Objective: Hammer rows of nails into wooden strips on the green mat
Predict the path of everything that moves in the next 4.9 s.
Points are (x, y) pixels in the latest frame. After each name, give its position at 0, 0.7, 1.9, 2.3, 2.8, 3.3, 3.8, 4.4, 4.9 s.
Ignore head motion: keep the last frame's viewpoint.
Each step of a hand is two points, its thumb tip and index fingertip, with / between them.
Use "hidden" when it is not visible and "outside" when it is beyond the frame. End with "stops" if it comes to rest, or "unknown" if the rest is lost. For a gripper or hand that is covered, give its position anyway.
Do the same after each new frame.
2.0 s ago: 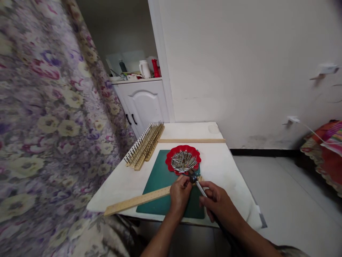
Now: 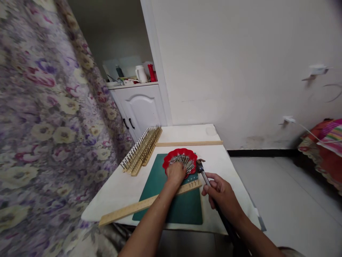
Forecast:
claw hammer with black handle: (212, 197) (213, 199) (205, 205) (202, 207) (201, 209) (209, 202) (213, 196) (216, 192) (216, 194)
metal nail: hidden (181, 169) (187, 185) (186, 186) (186, 186) (187, 186) (190, 187) hidden hidden
left hand: (185, 169)/(183, 172) (182, 171)/(182, 173) (185, 184)/(187, 185) (185, 184)/(186, 186) (184, 185)/(186, 188) (185, 185)/(187, 185) (179, 196)/(180, 189) (181, 171)/(182, 172) (180, 167)/(181, 169)
right hand: (204, 184)/(202, 177) (205, 185)/(202, 177) (196, 195)/(193, 185) (193, 198)/(190, 187) (192, 200)/(189, 190) (199, 189)/(197, 181) (205, 183)/(202, 175) (207, 179)/(205, 171) (207, 180)/(205, 171)

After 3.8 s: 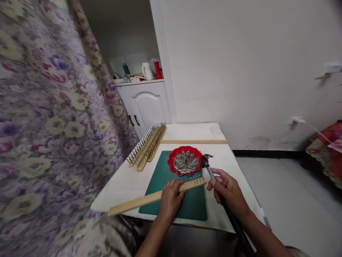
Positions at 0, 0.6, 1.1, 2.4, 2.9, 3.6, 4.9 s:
claw hammer with black handle: (219, 193) (222, 189) (222, 190) (217, 196) (217, 196) (216, 197) (210, 204)
metal nail: hidden hidden hidden (201, 185) (188, 181) (192, 181) (193, 184)
left hand: (183, 191)/(185, 185) (186, 168)/(186, 168) (184, 164)/(185, 166) (200, 188)/(199, 187) (189, 181)/(188, 184) (191, 182)/(193, 184) (190, 184)/(192, 187)
right hand: (211, 179)/(208, 171) (214, 175)/(211, 168) (213, 176)/(211, 168) (206, 183)/(206, 172) (207, 181)/(206, 171) (206, 183)/(205, 173) (201, 198)/(198, 187)

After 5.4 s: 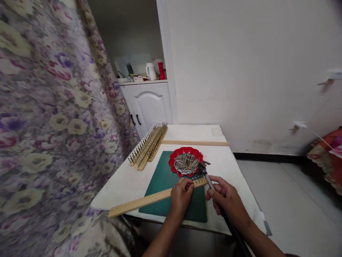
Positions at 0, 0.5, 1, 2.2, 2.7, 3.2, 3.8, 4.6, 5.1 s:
claw hammer with black handle: (217, 200) (220, 195) (221, 192) (217, 196) (216, 200) (217, 200) (215, 201) (207, 204) (206, 205)
metal nail: hidden hidden hidden (201, 183) (203, 194) (186, 184) (190, 181) (190, 183) (190, 184)
left hand: (192, 185)/(194, 185) (185, 171)/(187, 172) (194, 167)/(195, 168) (199, 178)/(196, 179) (201, 196)/(201, 198) (186, 184)/(186, 186) (189, 181)/(190, 182) (189, 182)/(189, 184) (188, 182)/(190, 185)
right hand: (208, 188)/(206, 180) (213, 180)/(211, 174) (214, 179)/(211, 172) (207, 182)/(207, 172) (207, 190)/(206, 174) (207, 188)/(206, 174) (205, 188)/(204, 176) (198, 194)/(195, 183) (197, 197)/(194, 185)

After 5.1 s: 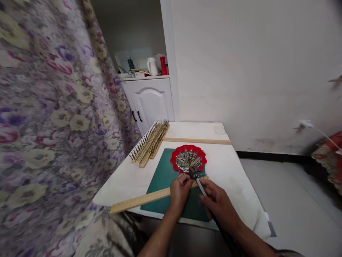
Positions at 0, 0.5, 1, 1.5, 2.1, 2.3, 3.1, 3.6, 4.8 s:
claw hammer with black handle: (209, 203) (210, 205) (221, 198) (223, 194) (227, 187) (226, 186) (220, 189) (216, 195) (220, 199)
metal nail: hidden hidden hidden hidden hidden hidden (195, 168) (200, 187) (193, 182)
left hand: (191, 180)/(192, 183) (190, 181)/(192, 183) (190, 183)/(192, 182) (185, 189)/(189, 183) (194, 160)/(195, 161) (195, 161)/(195, 161) (194, 170)/(195, 172) (198, 189)/(199, 193) (193, 182)/(193, 184)
right hand: (201, 195)/(197, 183) (200, 196)/(197, 184) (212, 183)/(209, 174) (215, 180)/(212, 171) (219, 174)/(216, 165) (219, 173)/(216, 164) (210, 172)/(212, 162) (205, 182)/(206, 170) (210, 184)/(209, 173)

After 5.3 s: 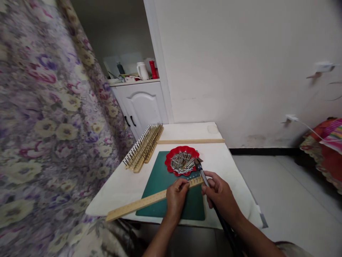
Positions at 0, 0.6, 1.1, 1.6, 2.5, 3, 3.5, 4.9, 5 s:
claw hammer with black handle: (212, 198) (209, 206) (208, 207) (209, 204) (219, 189) (217, 188) (218, 188) (211, 196) (211, 196)
left hand: (188, 183)/(189, 186) (187, 185)/(189, 187) (187, 185)/(189, 188) (187, 185)/(189, 187) (186, 162)/(188, 164) (186, 161)/(187, 162) (188, 160)/(189, 161) (182, 180)/(181, 181) (183, 181)/(183, 182)
right hand: (202, 185)/(201, 174) (198, 198)/(195, 187) (198, 201)/(194, 189) (200, 197)/(196, 186) (210, 176)/(208, 169) (209, 176)/(206, 169) (210, 176)/(207, 168) (201, 182)/(200, 174) (202, 182)/(201, 174)

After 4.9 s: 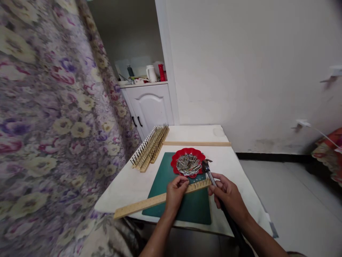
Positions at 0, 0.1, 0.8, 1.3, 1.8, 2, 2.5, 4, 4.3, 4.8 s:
claw hammer with black handle: (220, 198) (220, 199) (218, 201) (210, 205) (209, 207) (211, 204) (222, 196) (226, 194) (223, 197) (223, 199)
metal nail: hidden hidden hidden hidden hidden hidden hidden (184, 158) (182, 185) (191, 185)
left hand: (189, 182)/(188, 182) (189, 182)/(189, 183) (191, 183)/(192, 183) (191, 183)/(191, 185) (191, 184)/(192, 185) (191, 184)/(192, 185) (189, 184)/(190, 183) (184, 162)/(186, 160) (183, 183)/(181, 185) (190, 186)/(190, 188)
right hand: (210, 184)/(208, 176) (210, 184)/(209, 176) (207, 189)/(204, 180) (200, 197)/(197, 187) (201, 199)/(197, 188) (202, 196)/(199, 185) (214, 183)/(211, 173) (217, 179)/(214, 171) (215, 182)/(212, 174) (214, 184)/(211, 176)

